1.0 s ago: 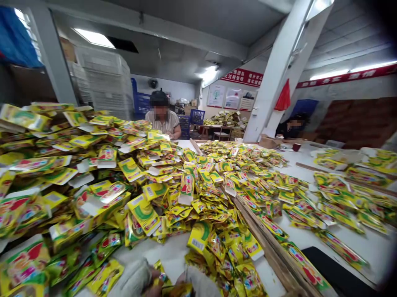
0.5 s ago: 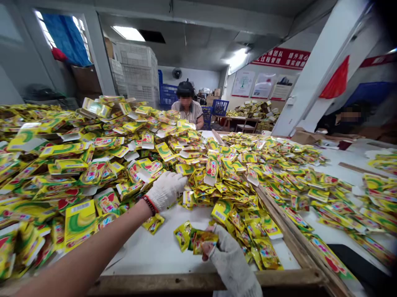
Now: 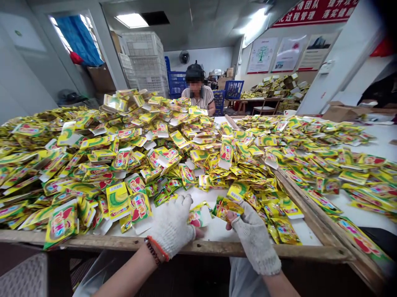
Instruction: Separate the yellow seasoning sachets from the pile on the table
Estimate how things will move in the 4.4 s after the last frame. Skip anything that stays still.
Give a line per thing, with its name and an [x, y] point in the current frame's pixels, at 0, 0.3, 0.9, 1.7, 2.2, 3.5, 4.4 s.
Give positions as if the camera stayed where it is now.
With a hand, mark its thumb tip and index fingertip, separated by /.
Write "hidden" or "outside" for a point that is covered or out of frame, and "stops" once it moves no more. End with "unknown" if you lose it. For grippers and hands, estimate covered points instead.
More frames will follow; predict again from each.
yellow watermelon-print carton: [198, 217] [196, 218] [205, 215] [204, 217] [328, 142] hidden hidden
bunch of yellow sachets: [227, 210] [221, 214] [217, 209] hidden hidden hidden hidden
yellow seasoning sachet: [203, 209] [203, 209] [203, 209] [203, 209] [203, 209] [208, 216] [212, 213]
left hand: [199, 224]/[191, 202] [191, 231]/[194, 208] [198, 223]/[203, 203] [207, 224]/[201, 201] [173, 189]/[176, 192] unknown
right hand: [227, 208]/[228, 204] [222, 212]/[222, 210] [222, 212]/[216, 205] [212, 219]/[219, 232] [299, 187]/[291, 183] [210, 220]/[210, 212] [209, 209]/[209, 206]

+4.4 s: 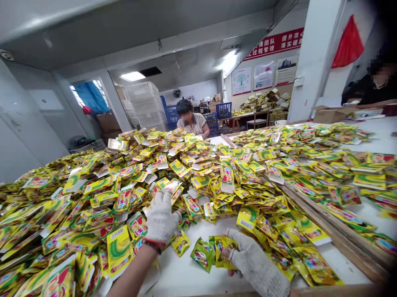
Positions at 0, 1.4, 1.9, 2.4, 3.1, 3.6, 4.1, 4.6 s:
yellow seasoning sachet: [225, 252] [231, 255] [241, 248] hidden hidden hidden hidden hidden
yellow watermelon-print carton: hidden [208, 260] [218, 251] [226, 264] [349, 131] hidden hidden hidden
green seasoning sachet: [203, 254] [203, 254] [203, 254] [203, 254] [203, 254] [208, 267] [224, 260] [225, 257]
left hand: [179, 208]/[174, 199] [200, 281]/[203, 245] [205, 268]/[211, 238] unknown
right hand: [219, 249]/[219, 244] [231, 247]/[228, 240] [236, 250]/[232, 238] [229, 267]/[229, 270] [285, 202]/[281, 197] [213, 271]/[212, 250] [226, 255]/[220, 246] [227, 245]/[227, 242]

